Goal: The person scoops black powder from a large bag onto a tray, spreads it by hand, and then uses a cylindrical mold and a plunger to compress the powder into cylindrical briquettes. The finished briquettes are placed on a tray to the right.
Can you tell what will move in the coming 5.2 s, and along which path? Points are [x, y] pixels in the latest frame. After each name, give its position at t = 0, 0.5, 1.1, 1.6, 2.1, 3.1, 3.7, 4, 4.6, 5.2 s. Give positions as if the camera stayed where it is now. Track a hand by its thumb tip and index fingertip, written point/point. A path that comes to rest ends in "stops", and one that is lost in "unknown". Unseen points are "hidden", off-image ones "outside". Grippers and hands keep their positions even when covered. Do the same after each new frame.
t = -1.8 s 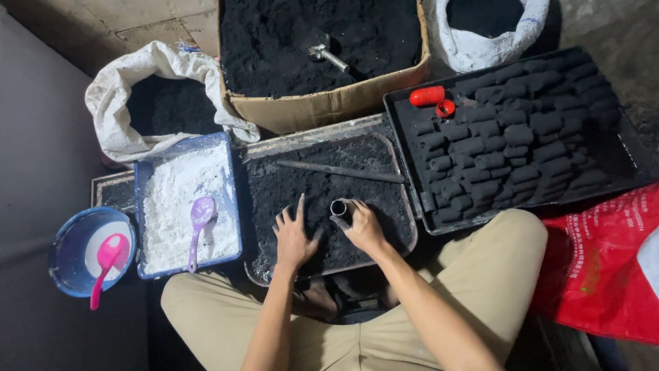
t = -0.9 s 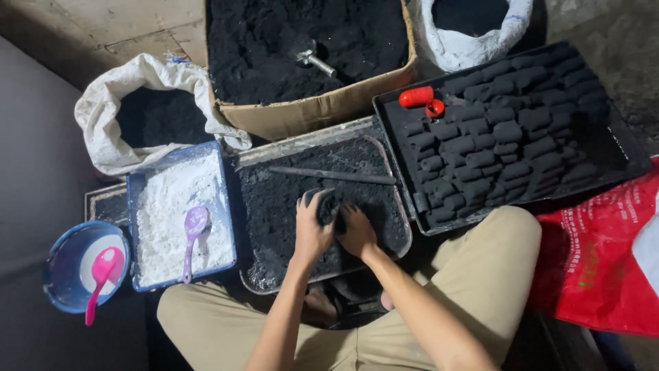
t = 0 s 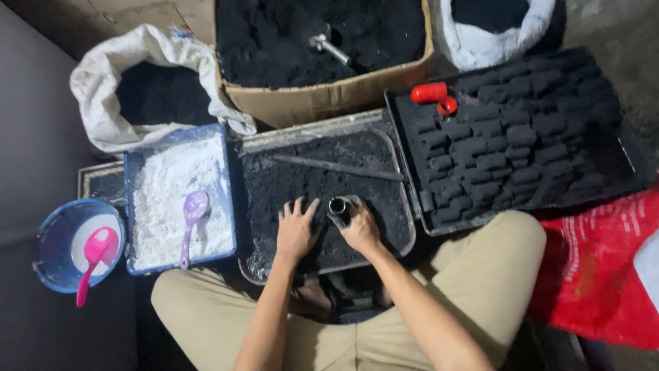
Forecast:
left hand: [318, 230]/[317, 201] [329, 206]/[322, 179] [345, 228]/[324, 189] [320, 234]/[318, 206] [328, 187]/[323, 181] [345, 216]/[342, 204] [334, 236]/[331, 198] [313, 224]/[314, 205] [341, 216]/[336, 196] [339, 229]/[338, 204]
right hand: [330, 214]/[338, 200] [335, 221]/[338, 201] [342, 221]/[345, 204] [331, 215]/[337, 199] [335, 220]/[334, 205] [336, 214]/[340, 201] [332, 215]/[336, 199] [329, 216]/[335, 200] [338, 223]/[339, 210] [337, 221]/[335, 208]

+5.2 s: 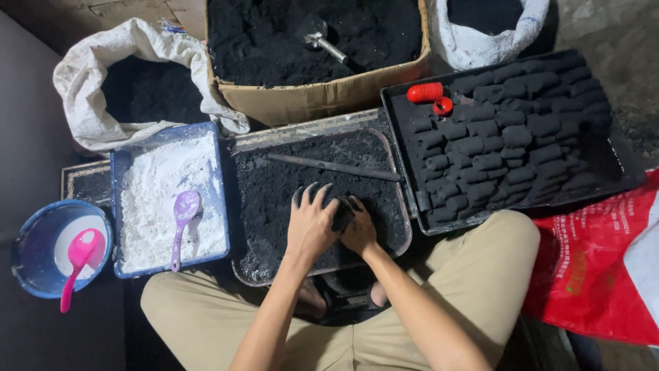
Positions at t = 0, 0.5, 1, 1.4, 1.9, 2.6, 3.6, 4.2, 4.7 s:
cylindrical metal mold tube: [342, 212] [342, 211] [334, 207] [333, 208] [332, 209] stops
long dark plunger rod: [335, 167] [335, 167] [335, 167] [333, 172] [332, 191] [319, 180] [395, 149] [352, 188] [346, 187]
left hand: [338, 230]/[337, 204] [335, 221]/[337, 208] stops
right hand: [335, 221]/[333, 207] [329, 226]/[338, 205] [367, 180]/[373, 154] [377, 187]/[367, 170] [359, 185]/[363, 202] [317, 184]/[313, 168] [399, 105]/[404, 154] [338, 167]/[343, 182] [328, 170]/[340, 195]

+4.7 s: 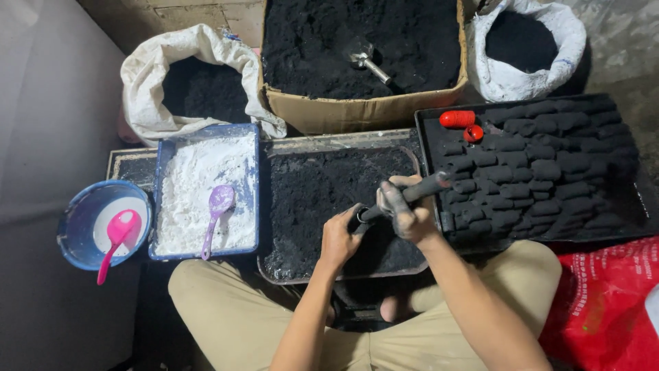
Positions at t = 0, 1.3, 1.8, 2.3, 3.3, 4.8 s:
long dark plunger rod: [404, 197] [400, 190] [381, 191] [423, 192] [384, 190] [387, 191]
left hand: [366, 226]/[363, 204] [373, 219]/[370, 218] [378, 212]/[373, 212] [375, 216]/[369, 217] stops
right hand: [377, 180]/[386, 205] [385, 177]/[388, 189] [360, 195]/[360, 200] [419, 187]/[421, 215] [372, 185]/[380, 211] [376, 168]/[373, 192]

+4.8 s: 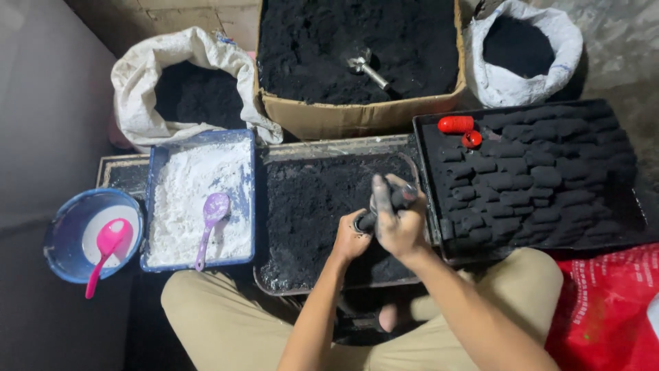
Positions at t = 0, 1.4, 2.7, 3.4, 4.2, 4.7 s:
long dark plunger rod: [389, 206] [390, 209] [401, 199] [404, 196] [392, 198] [403, 210]
right hand: [376, 180]/[373, 204] [398, 180]/[382, 203] [391, 171]/[393, 211] [411, 172]/[395, 199] [398, 177]/[379, 208] [386, 189]/[395, 225]

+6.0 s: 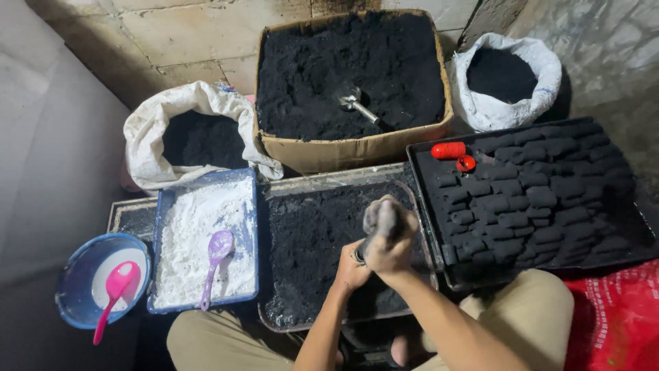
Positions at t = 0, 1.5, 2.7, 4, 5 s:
right hand: [388, 201]/[371, 230] [382, 209]/[366, 230] [404, 208]/[383, 235] [371, 208]/[365, 224] [368, 241]/[367, 243]

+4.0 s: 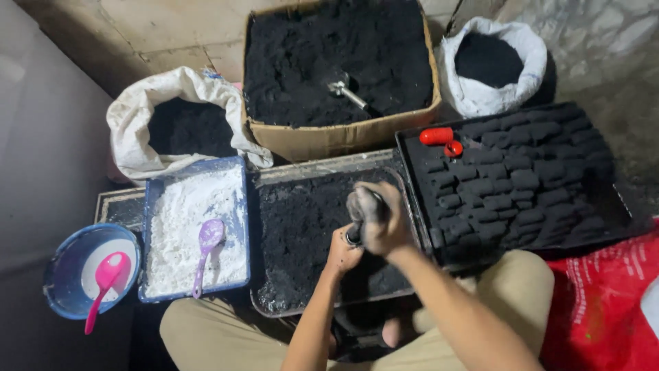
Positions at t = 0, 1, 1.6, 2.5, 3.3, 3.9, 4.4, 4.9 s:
right hand: [358, 189]/[353, 206] [356, 221]/[355, 223] [351, 217]/[350, 208] [392, 180]/[376, 209] [375, 187]/[364, 213] [367, 198]/[377, 228] [374, 172]/[372, 207] [354, 200]/[359, 220]

